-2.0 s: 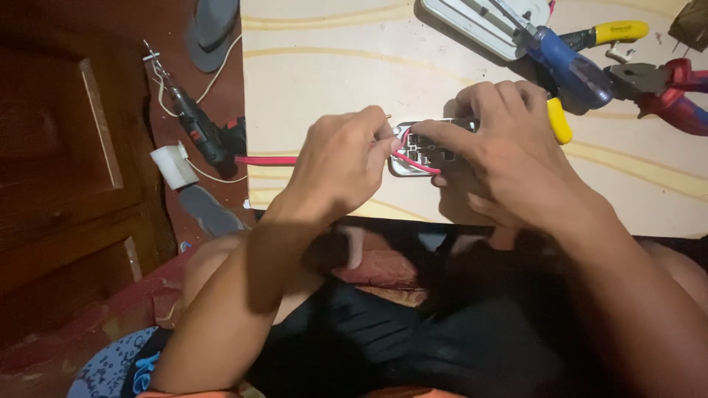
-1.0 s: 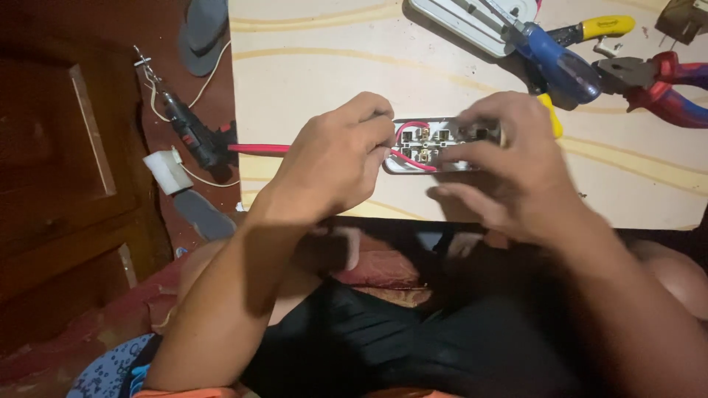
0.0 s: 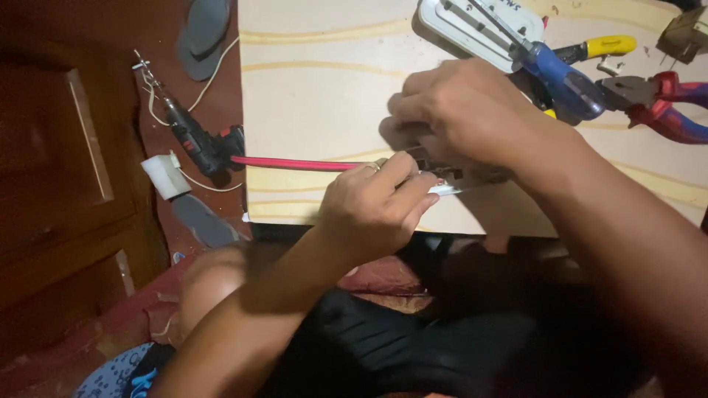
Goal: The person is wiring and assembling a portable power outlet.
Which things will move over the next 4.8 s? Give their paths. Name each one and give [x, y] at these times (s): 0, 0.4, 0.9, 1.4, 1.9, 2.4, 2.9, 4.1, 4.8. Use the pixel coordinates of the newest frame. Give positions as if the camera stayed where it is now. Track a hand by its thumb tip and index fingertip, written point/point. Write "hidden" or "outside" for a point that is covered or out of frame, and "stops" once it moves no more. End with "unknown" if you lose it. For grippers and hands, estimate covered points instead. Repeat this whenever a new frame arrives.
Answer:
white outlet base with brass terminals: [451, 169] [448, 171] [447, 167] [445, 169] [440, 155] [440, 151] stops
small brass screw: [384, 129] [384, 129] [384, 129] [399, 135] [415, 141] [431, 146] [433, 151] [436, 151] [441, 155]
left hand: [432, 199]/[430, 181] [417, 189]/[411, 181] [413, 188]/[410, 186] [415, 181]/[412, 176] [418, 165]/[412, 159] [423, 158]/[418, 150] [425, 161]/[426, 149] [425, 165]/[428, 145] [425, 168]/[433, 148]
right hand: [404, 132]/[402, 130] [417, 122]/[414, 109] [419, 125]/[405, 108] [402, 124]/[401, 112] [457, 161]/[464, 153] [443, 154]/[445, 146] [445, 154]/[449, 146] [447, 157]/[451, 149] [450, 159]/[452, 149]

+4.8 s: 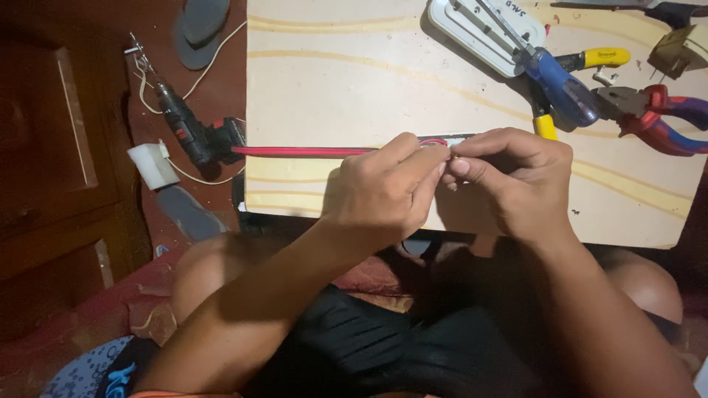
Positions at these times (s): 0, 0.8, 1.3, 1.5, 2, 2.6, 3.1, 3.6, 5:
white outlet base with brass terminals: [456, 151] [466, 165] [463, 160] [467, 167] [436, 160] [430, 162] [418, 145] [415, 143] [418, 150]
red electrical cable: [323, 151] [331, 164] [328, 161] [328, 157] [314, 142] [312, 146] [312, 151] [312, 139] [308, 142]
blue-handled screwdriver: [539, 63] [539, 63] [539, 63] [539, 63] [576, 122] [451, 97] [444, 75] [443, 76] [481, 172]
small brass screw: [454, 156] [449, 186] [447, 184] [452, 179] hidden hidden [408, 153] [400, 152] hidden
left hand: [437, 168]/[445, 148] [441, 194]/[436, 190] [437, 197]/[428, 192] [442, 187]/[440, 181] [422, 159]/[422, 152] [413, 171]/[412, 163] [398, 174]/[387, 173] [376, 171]/[377, 169] [381, 185]/[381, 176]
right hand: [457, 162]/[460, 152] [460, 189]/[463, 181] [456, 187]/[470, 173] [538, 110]/[574, 85] [611, 190]/[652, 143] [470, 182]/[457, 135] [412, 173]/[447, 118] [410, 175]/[443, 114] [548, 209]/[523, 160]

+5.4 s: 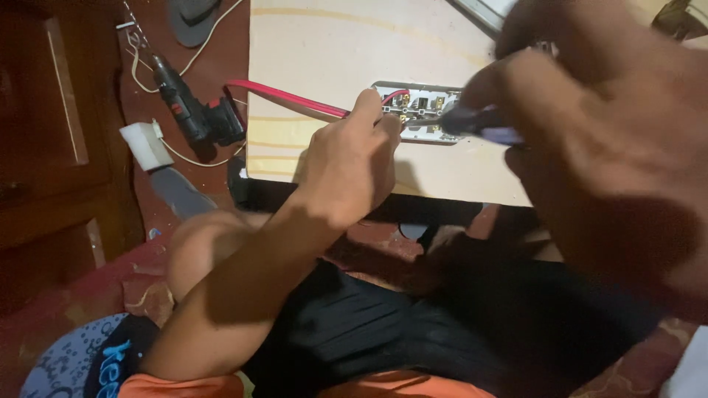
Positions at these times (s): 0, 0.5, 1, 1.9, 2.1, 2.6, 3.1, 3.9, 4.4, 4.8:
red electrical cable: [308, 103] [289, 100] [270, 106] [274, 114] [272, 112] [281, 112] [281, 113] [286, 111] stops
blue-handled screwdriver: [462, 122] [445, 119] [441, 117] [446, 117] [428, 129] [445, 116] [434, 128] [437, 128] [433, 125] hidden
left hand: [385, 126]/[380, 127] [383, 137]/[385, 137] [377, 136]/[370, 109] [383, 104]/[380, 98] [369, 101]/[375, 99] [383, 116]/[382, 108] [394, 131]/[377, 112] [394, 134]/[387, 120] [397, 133]/[381, 110] [395, 131]/[388, 103]
right hand: [503, 141]/[490, 97] [458, 148]/[469, 83] [459, 137]/[463, 66] [478, 134]/[490, 80] [467, 157]/[479, 95] [466, 147]/[485, 76] [453, 148]/[463, 81] [466, 157]/[469, 74] [473, 134]/[478, 59] [476, 149]/[464, 73]

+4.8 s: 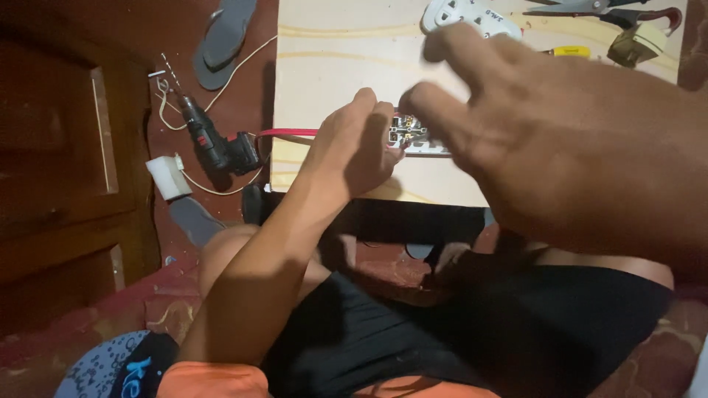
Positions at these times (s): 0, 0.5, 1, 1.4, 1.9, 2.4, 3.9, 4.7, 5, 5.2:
white outlet base with brass terminals: [420, 133] [408, 132] [403, 134] [405, 132] [409, 137] [405, 131] [414, 133] stops
right hand: [466, 151]/[452, 89] [448, 144]/[458, 85] [446, 198]/[426, 89] [476, 185]/[457, 103] [459, 191]/[449, 103] [490, 162]/[434, 101] [494, 155]/[456, 80] [489, 148]/[471, 90] [489, 139]/[486, 91] [486, 141]/[487, 87]

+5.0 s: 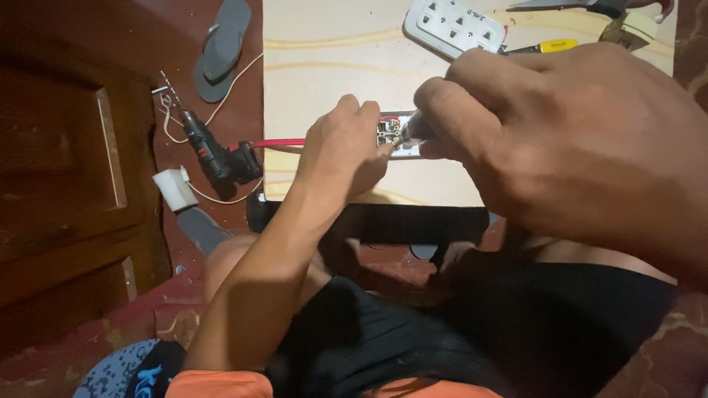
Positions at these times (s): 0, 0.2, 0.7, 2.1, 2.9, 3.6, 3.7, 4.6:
white outlet base with brass terminals: [404, 135] [404, 135] [404, 135] [415, 138] [359, 5] [437, 191] [447, 192] [390, 139]
red electrical cable: [289, 142] [289, 143] [289, 142] [294, 147] [443, 90] [478, 150] [484, 152] [448, 94]
blue-handled screwdriver: [415, 129] [416, 128] [420, 124] [461, 55] [449, 78] stops
left hand: [388, 146]/[370, 126] [387, 150]/[368, 126] [389, 152]/[370, 126] [401, 159]/[386, 116] [420, 46]/[422, 56] [467, 195]/[470, 173] [476, 191]/[482, 174] [432, 145]/[424, 135]
right hand: [465, 138]/[457, 91] [462, 139]/[459, 87] [455, 141]/[481, 87] [517, 65]/[522, 47] [434, 113]/[425, 117] [493, 154]/[488, 151] [500, 153]/[496, 150] [467, 92]/[467, 82]

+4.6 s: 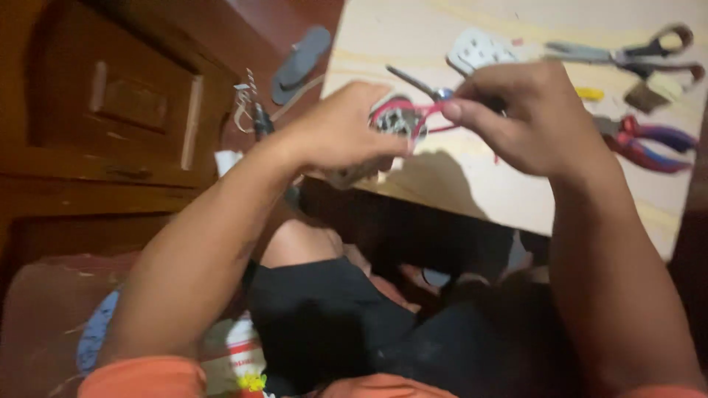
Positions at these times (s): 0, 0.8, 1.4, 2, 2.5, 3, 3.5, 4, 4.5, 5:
white outlet base with brass terminals: [376, 138] [387, 166] [385, 175] [381, 182] [391, 193] [383, 198] [381, 204] [378, 208] [375, 211] [373, 212]
red electrical cable: [431, 108] [437, 138] [434, 149] [424, 156] [428, 160] [424, 169] [422, 171] [410, 179] [406, 183] [406, 185]
left hand: [411, 149]/[408, 141] [409, 135]/[417, 153] [417, 142]/[417, 167] [411, 147]/[413, 168] [415, 155]/[417, 172] [418, 198]/[414, 188] [416, 200]/[408, 194] [403, 196]/[401, 196] [401, 198]/[400, 188] [399, 195]/[401, 199]
right hand: [447, 109]/[453, 102] [448, 142]/[456, 136] [451, 156]/[450, 152] [427, 159]/[441, 149] [427, 171]/[439, 157] [417, 178]/[429, 170] [416, 179]/[420, 177] [419, 183]/[426, 173] [418, 188]/[418, 178] [416, 190]/[416, 179]

